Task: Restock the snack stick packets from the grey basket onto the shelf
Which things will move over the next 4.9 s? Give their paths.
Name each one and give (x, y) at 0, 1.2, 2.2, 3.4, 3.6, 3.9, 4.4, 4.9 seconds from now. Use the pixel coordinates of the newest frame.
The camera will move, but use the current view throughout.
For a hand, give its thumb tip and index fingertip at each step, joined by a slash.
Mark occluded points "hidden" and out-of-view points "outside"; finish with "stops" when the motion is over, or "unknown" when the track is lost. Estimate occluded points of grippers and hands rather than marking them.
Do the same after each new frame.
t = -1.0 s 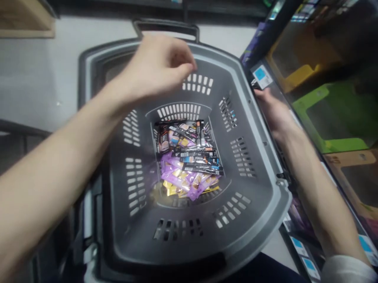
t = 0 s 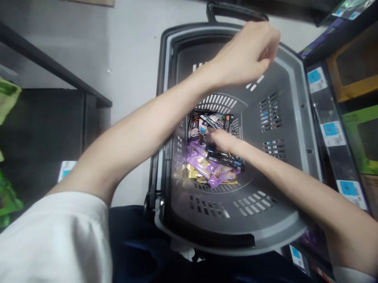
black and orange stick packets: (208, 141) (309, 91) (281, 77) (277, 87) (274, 87) (275, 87) (276, 86) (272, 87)
left hand: (257, 62)/(266, 66) (272, 79)/(287, 68) (282, 81)/(269, 84) (279, 78)/(275, 78) (277, 79)/(275, 80) (283, 73)/(272, 75) (281, 84)/(276, 84) (271, 92)/(274, 81)
right hand: (216, 143)/(209, 144) (296, 78)/(287, 72) (281, 82)/(272, 106) (281, 77)/(287, 98) (278, 81)/(278, 100) (270, 91)/(274, 112) (279, 81)/(273, 110) (292, 69)/(273, 102)

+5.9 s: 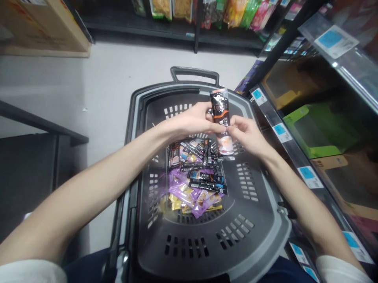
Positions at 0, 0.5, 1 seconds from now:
left hand: (227, 132)/(225, 120) (226, 131)/(224, 112) (221, 132)/(223, 113)
right hand: (222, 128)/(232, 133) (222, 129)/(226, 132) (221, 129)/(224, 137)

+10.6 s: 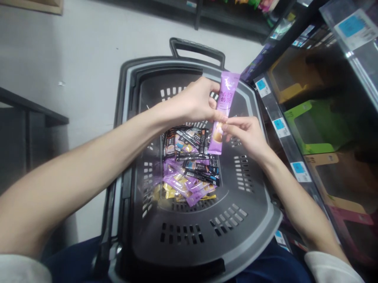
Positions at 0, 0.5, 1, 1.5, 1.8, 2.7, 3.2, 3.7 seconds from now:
right hand: (219, 128)/(218, 129) (217, 128)/(216, 133) (218, 124)/(219, 129) (220, 123)/(219, 131) (220, 119)/(221, 128) (217, 123)/(216, 129) (214, 134)/(214, 126) (211, 139)/(213, 130)

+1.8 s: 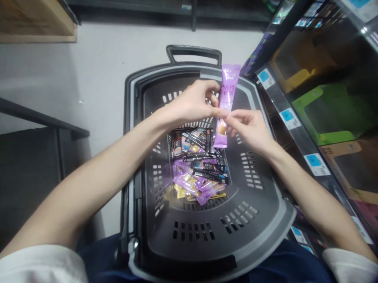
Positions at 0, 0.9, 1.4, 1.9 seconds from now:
left hand: (226, 118)/(224, 101) (226, 116)/(221, 109) (228, 120)/(226, 106) (225, 125)/(221, 110)
right hand: (219, 118)/(222, 126) (217, 122)/(217, 128) (215, 133)/(215, 125) (212, 138)/(214, 129)

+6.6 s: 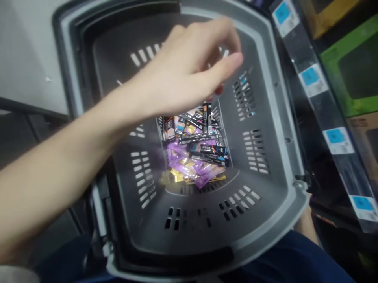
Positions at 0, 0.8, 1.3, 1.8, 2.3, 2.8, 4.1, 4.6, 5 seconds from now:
purple stick packet: hidden hidden (185, 170) (166, 159) (227, 75) (232, 56) (229, 86) (232, 92) (230, 67)
left hand: (239, 61)/(238, 62) (214, 75)/(226, 68) (212, 68)/(219, 70) (218, 49)/(221, 67) (228, 89)/(233, 87) (232, 86)/(224, 88) (235, 77)/(222, 103) (241, 86)/(220, 108) (226, 85)/(219, 87)

